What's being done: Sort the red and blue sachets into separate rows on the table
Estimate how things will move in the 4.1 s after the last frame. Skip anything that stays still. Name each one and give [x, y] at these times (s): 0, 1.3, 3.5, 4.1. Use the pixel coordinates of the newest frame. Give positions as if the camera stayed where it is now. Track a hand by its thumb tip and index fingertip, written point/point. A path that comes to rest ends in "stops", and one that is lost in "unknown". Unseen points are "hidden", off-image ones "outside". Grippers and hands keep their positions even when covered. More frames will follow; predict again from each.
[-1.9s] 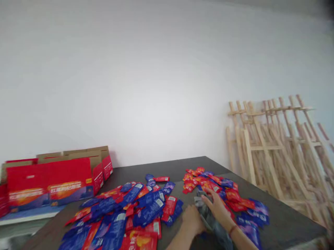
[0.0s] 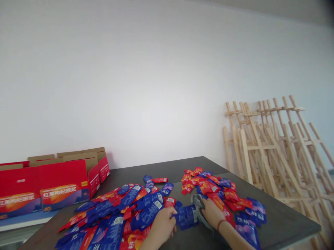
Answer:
gray cloth: [199, 210] [198, 210] [198, 206] [206, 219]
blue sachet: [186, 217] [149, 195] [153, 206] [153, 206]
left hand: [173, 220]/[178, 219] [147, 189]/[151, 189] [181, 207]/[181, 207] unknown
right hand: [204, 209]/[201, 204] [205, 214]/[208, 201] [203, 209]/[199, 195] [207, 210]/[199, 203]

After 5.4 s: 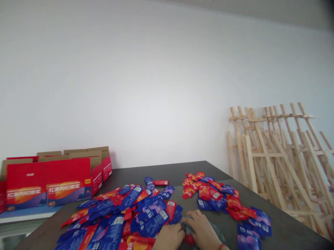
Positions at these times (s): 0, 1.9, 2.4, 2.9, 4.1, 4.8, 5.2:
gray cloth: [213, 229] [202, 228] [198, 220] [200, 219] [194, 237] [191, 224] [201, 226]
red sachet: hidden [188, 192] [186, 197] [185, 202] [188, 217] [189, 233] [192, 231]
left hand: [182, 238]/[184, 239] [163, 187]/[163, 190] unknown
right hand: [196, 234]/[183, 223] [203, 225]/[192, 212] [204, 227]/[193, 213] [205, 221]/[195, 208] [202, 243]/[186, 226] [198, 230]/[186, 217] [204, 226]/[194, 214]

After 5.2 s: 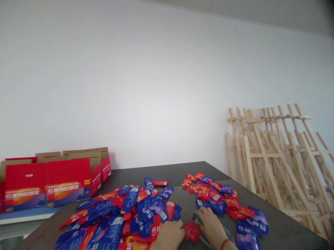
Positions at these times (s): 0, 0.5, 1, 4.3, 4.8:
gray cloth: [201, 226] [198, 230] [202, 224] [208, 224] [216, 225]
red sachet: [192, 231] [190, 232] [182, 214] hidden hidden
blue sachet: hidden hidden hidden [187, 205] [196, 215]
left hand: [182, 236]/[181, 237] [181, 234]/[181, 237] [171, 205]/[171, 207] [187, 207]/[184, 204] [188, 204]/[189, 211]
right hand: [204, 226]/[194, 215] [204, 235]/[189, 221] [208, 227]/[196, 214] [200, 211]/[198, 211] [207, 213]/[206, 212]

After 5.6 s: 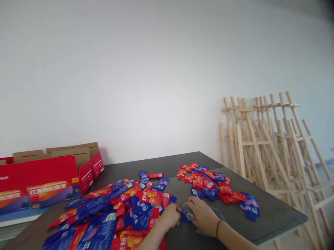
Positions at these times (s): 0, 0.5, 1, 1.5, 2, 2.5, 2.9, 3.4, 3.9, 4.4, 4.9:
gray cloth: [195, 218] [204, 216] [192, 215] [199, 203] [194, 215] [195, 206] [197, 205] [198, 210] [206, 202] [192, 202] [204, 210]
blue sachet: [184, 215] [190, 213] [181, 213] [182, 204] [180, 208] [151, 187] [154, 190] hidden hidden hidden hidden
red sachet: hidden hidden hidden hidden hidden hidden [194, 181] [184, 200] [188, 201] [189, 206] [189, 206]
left hand: [180, 219]/[183, 218] [182, 220]/[184, 219] [185, 216]/[184, 218] [174, 199]/[180, 200] [172, 208]/[177, 213] [142, 186]/[148, 186] [139, 195]/[147, 195] [176, 200]/[182, 194] [181, 209]/[180, 193] [187, 198]/[191, 200] [183, 209]/[186, 210]
right hand: [194, 217]/[186, 205] [205, 205]/[197, 200] [196, 217]/[183, 206] [200, 198]/[194, 188] [191, 202]/[184, 200] [196, 203]/[191, 191] [194, 197]/[190, 191] [200, 209]/[190, 206] [207, 198]/[202, 192] [196, 203]/[188, 194] [204, 201]/[198, 195]

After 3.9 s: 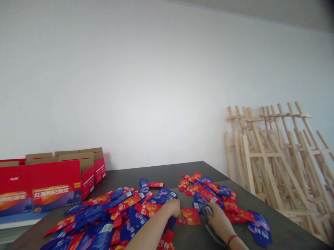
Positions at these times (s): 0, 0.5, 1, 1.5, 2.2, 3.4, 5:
gray cloth: [209, 219] [194, 218] [207, 228] [191, 228] [211, 221] [210, 231] [209, 237]
red sachet: [189, 217] [190, 222] [191, 223] [187, 233] [191, 215] [166, 210] hidden
left hand: [182, 225]/[181, 207] [188, 213]/[193, 216] [184, 226]/[187, 227] [185, 233]/[187, 226] [178, 218]/[181, 217] [156, 208]/[162, 211] [201, 218]/[196, 211]
right hand: [210, 215]/[205, 207] [197, 219]/[190, 208] [207, 218]/[200, 211] [195, 227]/[186, 220] [213, 215]/[207, 203] [209, 221]/[199, 206] [212, 239]/[202, 234]

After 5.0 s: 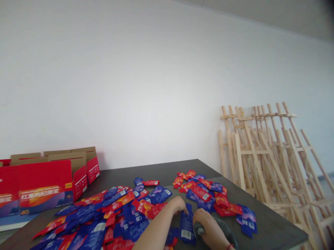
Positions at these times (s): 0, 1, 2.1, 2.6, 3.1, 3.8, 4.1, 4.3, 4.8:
gray cloth: [201, 231] [185, 222] [198, 216] [195, 222] [199, 222] [204, 236] [205, 221] [206, 224] [204, 220]
blue sachet: [187, 224] [179, 221] [188, 221] [187, 225] [189, 222] [187, 221] [185, 210] [167, 197] [159, 205]
left hand: [194, 213]/[189, 207] [180, 216]/[182, 216] [179, 227]/[179, 229] [178, 229]/[180, 233] [177, 224]/[180, 225] [177, 226]/[179, 229] [170, 206]/[174, 206] [159, 191]/[162, 193] [151, 215]/[155, 214]
right hand: [203, 232]/[195, 229] [185, 224]/[180, 213] [198, 211]/[190, 202] [196, 218]/[187, 211] [200, 213]/[192, 206] [200, 228]/[189, 220] [208, 218]/[202, 203] [204, 212]/[202, 196] [203, 218]/[194, 209]

